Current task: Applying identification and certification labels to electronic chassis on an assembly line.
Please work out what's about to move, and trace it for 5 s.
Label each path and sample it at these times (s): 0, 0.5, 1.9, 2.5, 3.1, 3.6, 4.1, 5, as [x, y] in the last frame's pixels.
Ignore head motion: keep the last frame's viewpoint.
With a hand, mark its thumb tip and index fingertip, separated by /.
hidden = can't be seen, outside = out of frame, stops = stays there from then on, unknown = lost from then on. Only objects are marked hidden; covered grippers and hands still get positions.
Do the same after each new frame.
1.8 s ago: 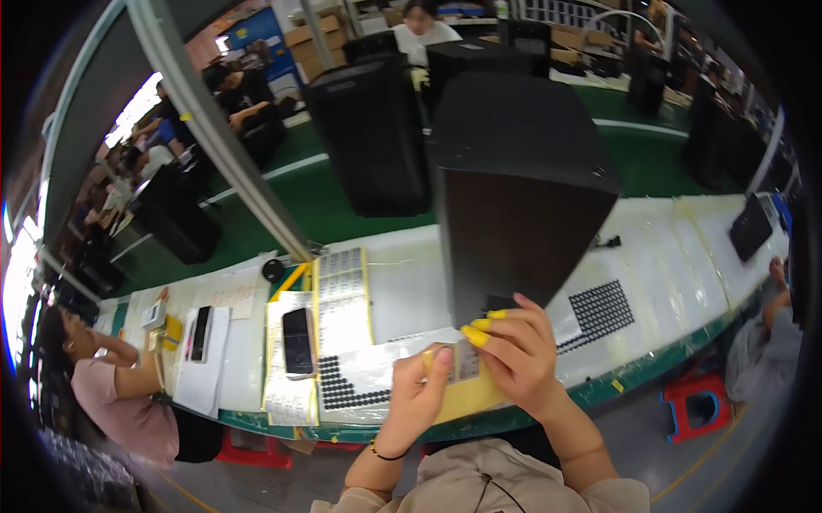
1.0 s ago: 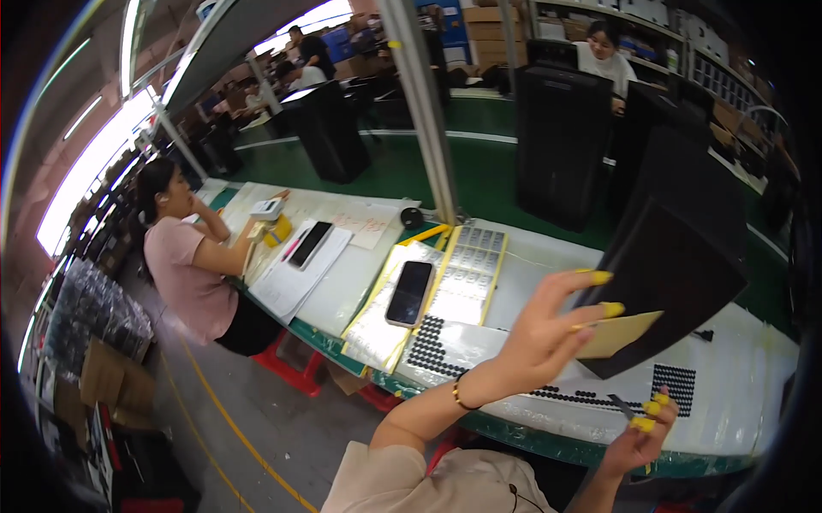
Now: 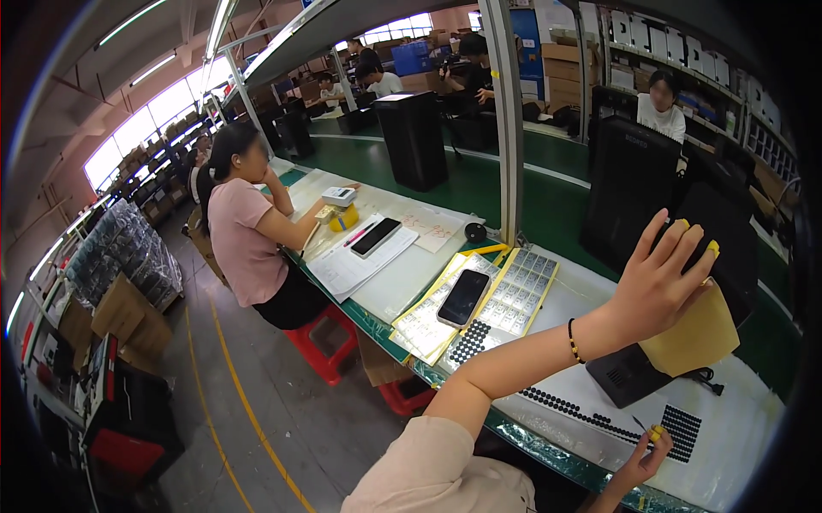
black dehumidifier chassis: [681, 295] [681, 295] [652, 368] [647, 373] [640, 368] [647, 371] [671, 394] [700, 297]
yellow label backing sheet: [691, 333] [694, 331] outside outside outside outside outside [687, 336]
silver certification label: [641, 425] [638, 425] [680, 398] [675, 404] [671, 402] [674, 407] [725, 245] [725, 245]
left hand: [704, 287]/[710, 253] [700, 276]/[704, 246] [606, 476]/[614, 474] [573, 480]/[591, 485] [567, 496]/[577, 479] [598, 492]/[618, 479] outside [654, 283]/[669, 269]
right hand: [646, 439]/[649, 435] [643, 438]/[647, 435] [730, 368]/[758, 309] [721, 368]/[754, 305] [718, 368]/[754, 301] [723, 371]/[758, 310] [739, 326]/[756, 266] [623, 444]/[640, 428]

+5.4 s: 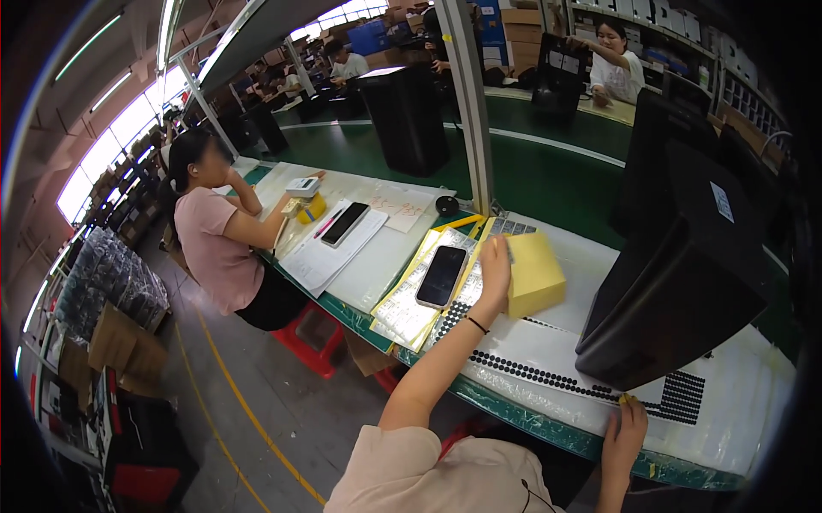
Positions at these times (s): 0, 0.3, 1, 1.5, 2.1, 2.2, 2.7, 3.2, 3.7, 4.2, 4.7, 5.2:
yellow label backing sheet: [533, 272] [521, 273] [524, 288] stops
round black rubber foot pad: hidden hidden hidden hidden hidden hidden [770, 289] [762, 273] [757, 296] stops
round black rubber foot pad: hidden hidden hidden hidden hidden hidden hidden hidden hidden [674, 271] [702, 242] [703, 248]
left hand: [507, 238]/[503, 238] [549, 300]/[551, 287] [596, 412]/[606, 395] [602, 409]/[607, 397] [601, 412]/[607, 400] [601, 413]/[609, 401] [607, 416]/[611, 405] [605, 416]/[607, 407] [606, 415]/[608, 407] [653, 277]/[652, 259] [686, 232]/[683, 221] [668, 261]/[687, 244]
right hand: [617, 419]/[625, 405] [623, 415]/[625, 405] [622, 408]/[626, 404] [621, 410]/[625, 403] [633, 409]/[639, 406] [640, 409]/[647, 406] [765, 296]/[776, 294] [760, 287]/[770, 278] [761, 302]/[772, 305] [771, 312]/[777, 315] [766, 315]/[773, 319] [782, 258]/[785, 254]

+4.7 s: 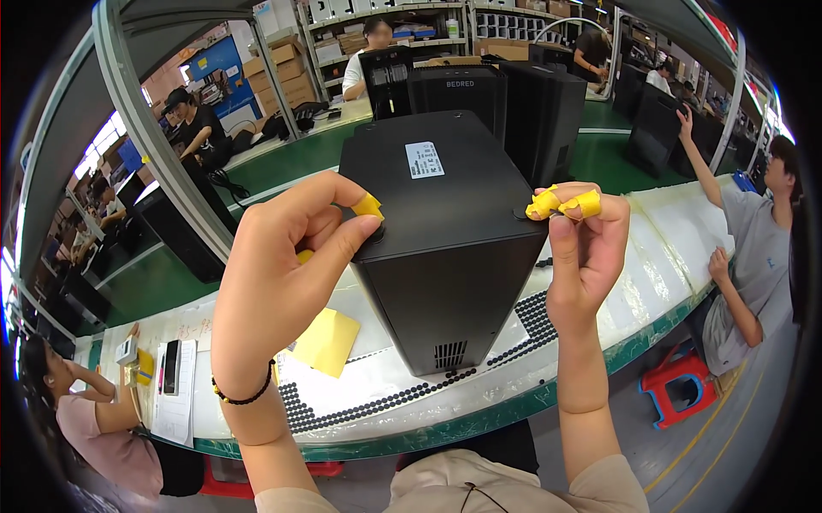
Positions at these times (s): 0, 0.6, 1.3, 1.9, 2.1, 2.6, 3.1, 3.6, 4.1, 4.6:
black dehumidifier chassis: [443, 244] [443, 244] [443, 244] [443, 244] [435, 246] [433, 246] [429, 247] [428, 245] [424, 235] [377, 209]
left hand: [365, 227]/[356, 219] [360, 273]/[364, 245] [371, 282]/[368, 247] [285, 245]/[308, 204] [324, 136]/[299, 99] [364, 126]/[364, 100] [357, 130]/[364, 114] [337, 143]/[364, 119] [302, 232]/[295, 193] [448, 328]/[471, 310]
right hand: [553, 219]/[570, 214] [541, 143]/[546, 135] [458, 110]/[465, 107] [465, 108]/[455, 111] [454, 112]/[437, 108] [456, 114]/[438, 109] [454, 113]/[437, 108] [455, 113]/[438, 105] [497, 148]/[497, 133] [426, 194]/[433, 168]

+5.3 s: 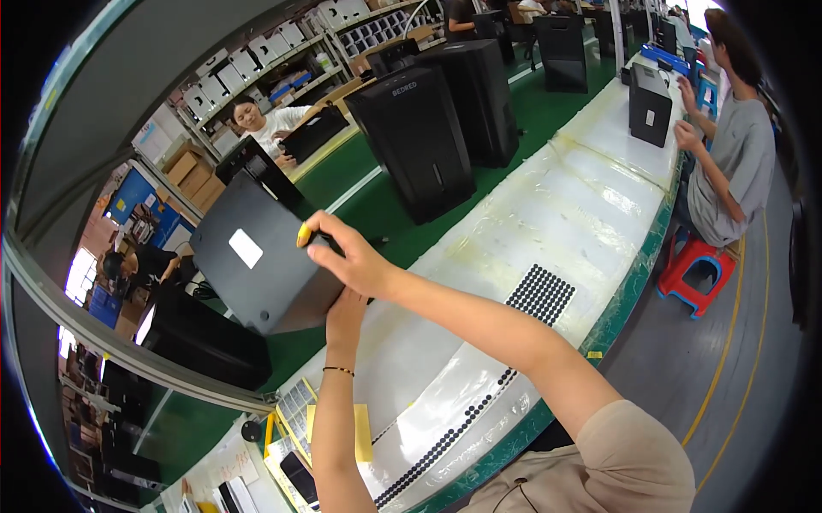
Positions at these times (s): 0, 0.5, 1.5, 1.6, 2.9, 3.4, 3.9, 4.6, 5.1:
black dehumidifier chassis: [267, 254] [286, 231] [293, 183] stops
black dehumidifier chassis: [414, 144] [414, 144] [423, 137] [421, 135] [485, 240] [468, 215] [386, 264] [389, 288] [389, 288]
left hand: [351, 298]/[361, 275] [442, 290]/[428, 271] [432, 279]/[415, 270] [430, 277]/[416, 269] [427, 278]/[440, 264] [378, 273]/[401, 254] [332, 331]/[262, 291] [378, 449]/[312, 429] [503, 393]/[511, 372]
right hand: [307, 256]/[303, 246] [266, 184]/[267, 183] [432, 70]/[460, 62] [437, 72]/[461, 63] [565, 270]/[547, 264] [547, 260]/[543, 260] [446, 222]/[428, 235] [520, 345]/[513, 337] [531, 350]/[523, 347]

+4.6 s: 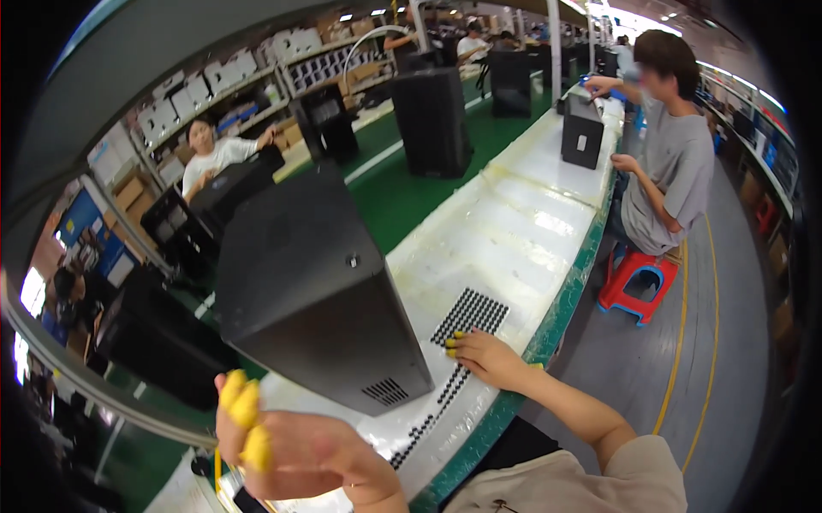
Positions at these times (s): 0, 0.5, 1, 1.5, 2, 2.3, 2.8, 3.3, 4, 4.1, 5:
round black rubber foot pad: hidden hidden hidden hidden [451, 211] [375, 216] [382, 237] [381, 255] [361, 267] [371, 263] [362, 267]
left hand: [321, 439]/[257, 417] [448, 407]/[453, 385] [467, 383]/[466, 364] [472, 379]/[472, 362] [473, 379]/[477, 360] [478, 381]/[479, 366] [476, 380]/[476, 365] [475, 380]/[474, 363] [450, 394]/[453, 389] [377, 387]/[361, 392] [230, 328]/[223, 315]
right hand: [462, 364]/[454, 357] [473, 368]/[464, 366] [477, 365]/[471, 359] [480, 361]/[472, 358] [446, 223]/[451, 207] [367, 238]/[373, 216] [369, 250]/[367, 230] [381, 262]/[393, 251] [379, 271]/[386, 252] [387, 265]/[393, 247] [386, 269]/[391, 249]

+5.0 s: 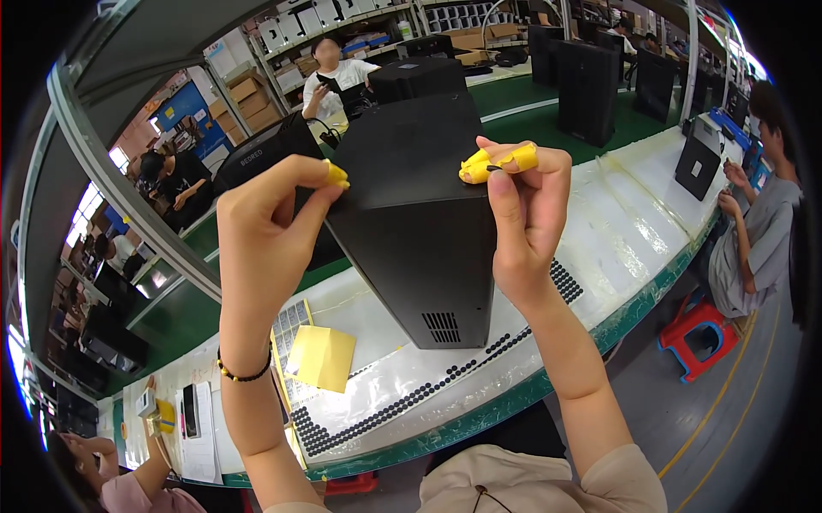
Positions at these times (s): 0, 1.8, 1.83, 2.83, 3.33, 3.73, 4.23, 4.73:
black dehumidifier chassis: [417, 218] [424, 222] [423, 223] [420, 222] [422, 229] [425, 231] [446, 219] [449, 216]
round black rubber foot pad: [470, 181] [491, 159] stops
round black rubber foot pad: [345, 190] [384, 219] [385, 218] [378, 221] stops
left hand: [329, 194]/[328, 179] [414, 259]/[356, 242] [414, 258]/[356, 241] [302, 142]/[274, 120] [314, 140]/[305, 92] [296, 162]/[279, 107] [313, 233]/[298, 189] [304, 379]/[283, 359]
right hand: [495, 179]/[505, 163] [394, 106]/[398, 101] [395, 106]/[399, 102] [385, 109]/[373, 106] [389, 109]/[376, 107] [388, 109]/[374, 105] [445, 150]/[427, 113] [558, 170]/[542, 150]

